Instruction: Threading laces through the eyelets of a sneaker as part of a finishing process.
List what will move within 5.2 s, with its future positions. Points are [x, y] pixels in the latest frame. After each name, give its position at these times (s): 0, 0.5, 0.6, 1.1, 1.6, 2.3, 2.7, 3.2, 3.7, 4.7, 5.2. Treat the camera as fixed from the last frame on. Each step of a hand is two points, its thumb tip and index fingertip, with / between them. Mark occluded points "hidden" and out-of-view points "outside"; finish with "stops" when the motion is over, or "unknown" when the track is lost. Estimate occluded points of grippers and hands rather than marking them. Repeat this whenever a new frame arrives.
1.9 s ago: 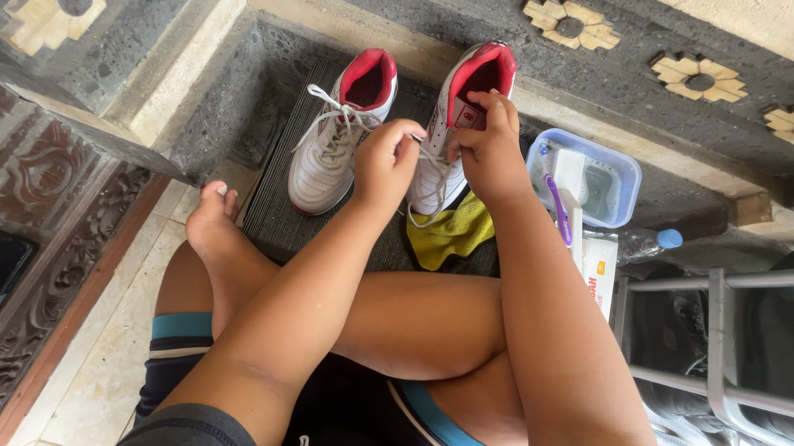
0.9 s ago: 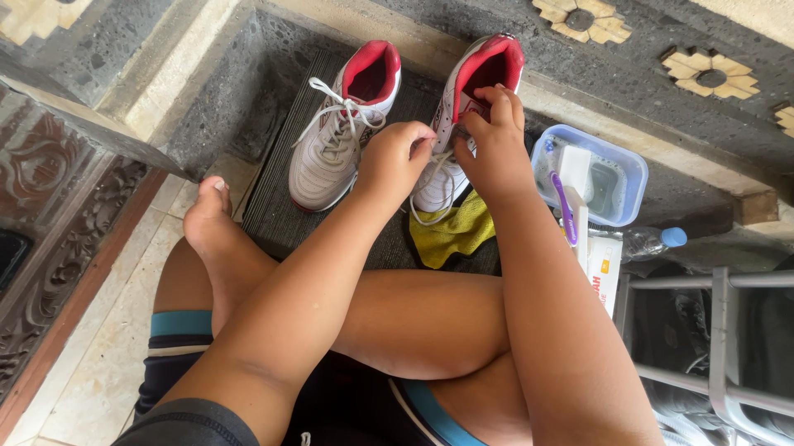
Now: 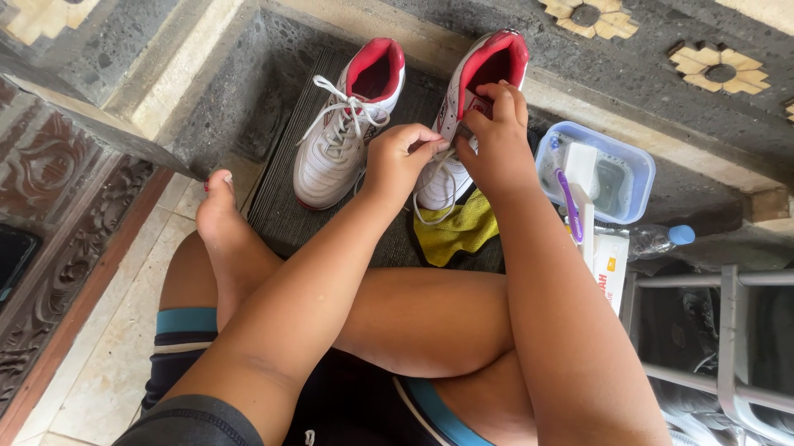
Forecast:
left hand: [443, 143]/[443, 144] [433, 137]/[434, 132] [432, 140]/[431, 134] [440, 145]/[437, 146] [435, 148]/[434, 150] [435, 142]/[433, 141] [445, 149]/[434, 139] [445, 147]/[434, 145] [445, 148]/[439, 148] [443, 149]/[432, 136] [440, 141]/[452, 114]
right hand: [462, 138]/[468, 130] [460, 137]/[468, 124] [461, 138]/[468, 125] [460, 140]/[467, 143] [457, 143]/[464, 151] [453, 143]/[459, 138] [454, 143]/[459, 137] [458, 144]/[462, 132] [455, 143]/[461, 135] [456, 141]/[463, 120] [454, 131]/[457, 123]

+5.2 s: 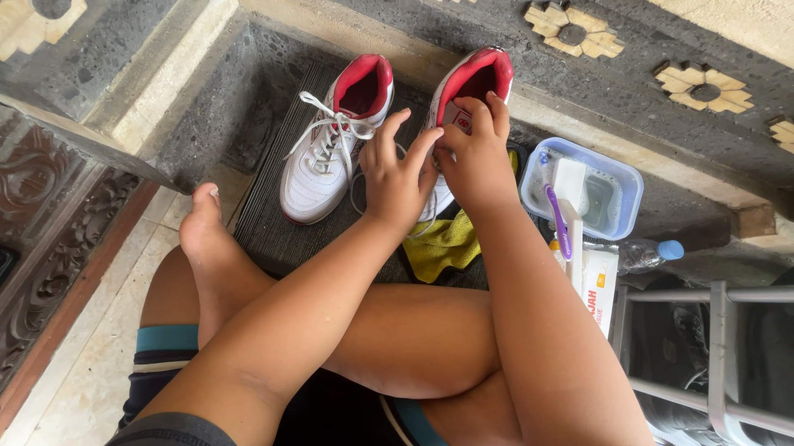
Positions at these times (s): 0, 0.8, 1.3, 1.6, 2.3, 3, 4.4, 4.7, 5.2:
white shoelace: [434, 186] [439, 171] [433, 173] [432, 173] [432, 173] [436, 176] [444, 172] [433, 174] [434, 173]
left hand: [426, 156]/[437, 131] [419, 159]/[442, 134] [412, 156]/[440, 136] [414, 153]/[441, 136] [412, 158]/[441, 135] [424, 169]/[440, 135] [437, 171]/[440, 138] [406, 159]/[439, 135] [405, 159]/[439, 138]
right hand: [441, 146]/[444, 139] [458, 134]/[467, 136] [450, 154]/[450, 121] [439, 152]/[445, 139] [440, 154]/[443, 137] [441, 158]/[443, 134] [463, 138]/[462, 131] [442, 158]/[441, 132] [443, 148]/[447, 145]

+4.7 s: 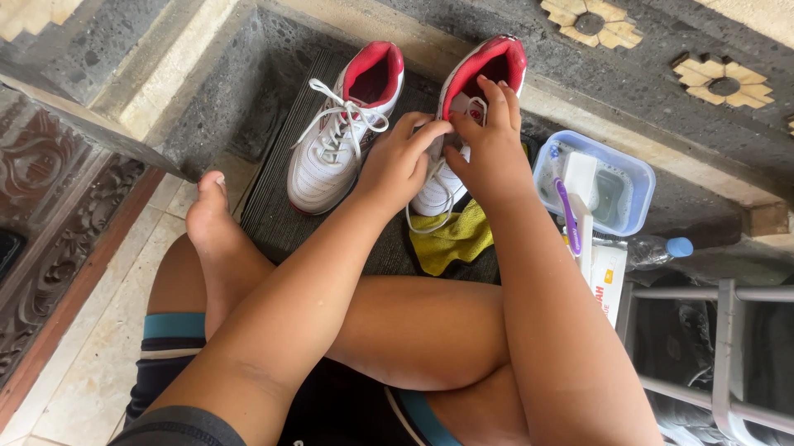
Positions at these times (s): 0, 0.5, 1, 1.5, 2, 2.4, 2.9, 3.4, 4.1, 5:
white sneaker with red lining: [466, 125] [467, 125] [465, 125] [465, 124] [468, 126] [470, 123] [475, 119] [481, 97] [485, 90] [482, 89]
white shoelace: [442, 166] [443, 165] [446, 159] [433, 168] [444, 168] [442, 164] [446, 158] [446, 148] [448, 134] [447, 133]
left hand: [415, 151]/[449, 126] [414, 150]/[449, 129] [410, 140]/[450, 126] [400, 131]/[414, 117] [413, 180]/[411, 165] [449, 206]/[423, 123] [449, 194]/[425, 123] [453, 184]/[429, 114] [461, 174]/[431, 109] [455, 171]/[439, 109]
right hand: [451, 150]/[450, 123] [452, 140]/[456, 137] [467, 129]/[473, 125] [452, 142]/[460, 127] [467, 139]/[470, 127] [471, 133]/[475, 126] [475, 137]/[480, 132] [470, 138]/[473, 136] [475, 119]/[471, 106] [458, 124]/[464, 127]

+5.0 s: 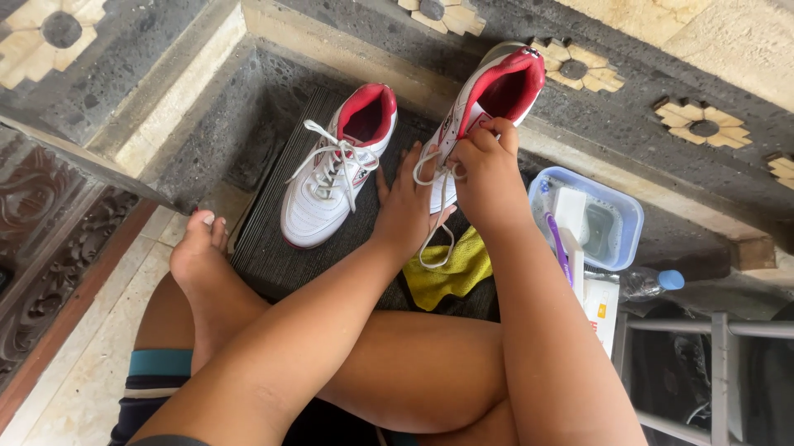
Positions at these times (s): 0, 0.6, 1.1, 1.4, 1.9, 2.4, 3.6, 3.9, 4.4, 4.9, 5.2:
white shoelace: [442, 170] [446, 171] [450, 163] [444, 167] [441, 171] [444, 170] [449, 169] [445, 182] [471, 184] [478, 166] [437, 176]
left hand: [450, 205]/[434, 147] [452, 204]/[434, 150] [453, 205]/[434, 151] [453, 206]/[431, 150] [450, 206]/[433, 149] [453, 205]/[434, 148] [453, 206]/[433, 146] [452, 210]/[428, 148] [461, 194]/[438, 139] [475, 199]/[433, 141] [455, 184]/[450, 146]
right hand: [452, 161]/[458, 164] [458, 166]/[458, 167] [480, 159]/[472, 165] [473, 150]/[472, 158] [453, 158]/[458, 150] [459, 151]/[458, 160] [500, 133]/[490, 142] [447, 192]/[442, 169] [492, 134]/[472, 164] [477, 134]/[477, 123] [487, 163]/[489, 153]

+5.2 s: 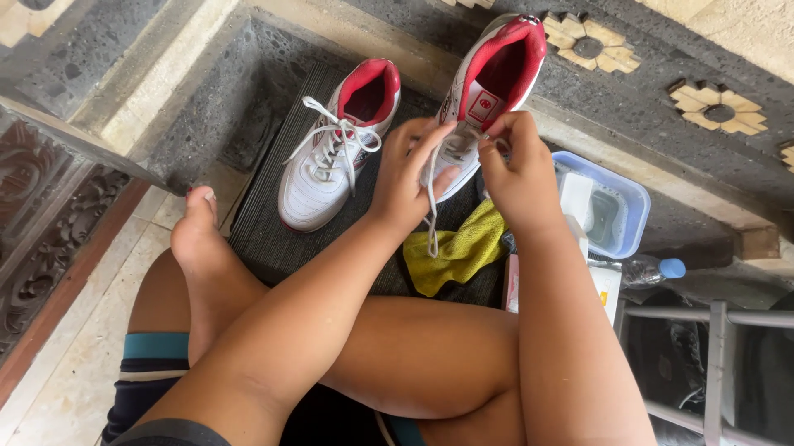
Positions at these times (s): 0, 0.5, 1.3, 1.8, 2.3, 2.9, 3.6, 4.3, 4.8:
white sneaker with red lining: [479, 109] [465, 141] stops
white shoelace: [439, 159] [432, 158] [443, 166] [453, 167] [458, 173] [468, 180] [471, 184] [465, 180] [464, 181]
left hand: [458, 167]/[453, 127] [398, 125]/[430, 147] [406, 130]/[429, 155] [423, 158]/[443, 152] [434, 158]/[434, 161] [461, 181]/[461, 157] [460, 183]/[456, 167] [455, 185]/[453, 171] [454, 185]/[451, 169]
right hand: [491, 145]/[494, 135] [462, 161]/[469, 185] [500, 146]/[495, 174] [517, 148]/[492, 159] [483, 179]/[479, 185] [482, 179]/[480, 178] [480, 174]/[479, 183] [471, 181]/[473, 186] [473, 180]/[472, 187]

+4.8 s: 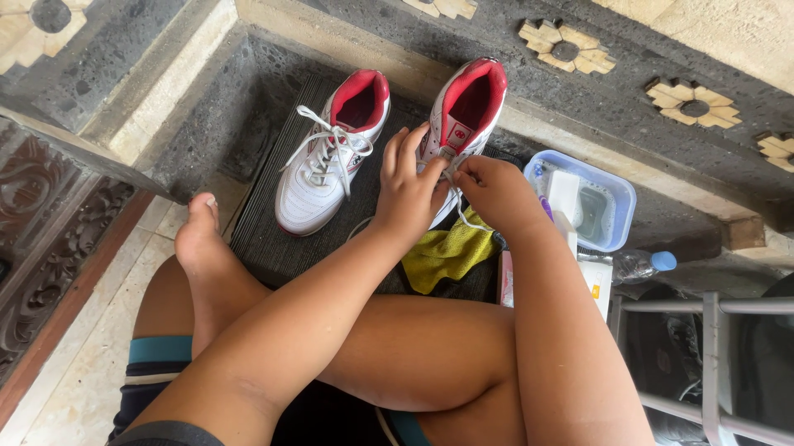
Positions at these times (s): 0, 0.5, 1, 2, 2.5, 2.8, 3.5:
white shoelace: [453, 178] [454, 178] [448, 186] [439, 178] [447, 198] [447, 196] [442, 162]
right hand: [461, 177]/[461, 184] [463, 167]/[460, 175] [455, 171]/[450, 180] [445, 164]/[446, 176] [444, 156]/[455, 150] [452, 165]/[459, 159] [456, 143]/[458, 147]

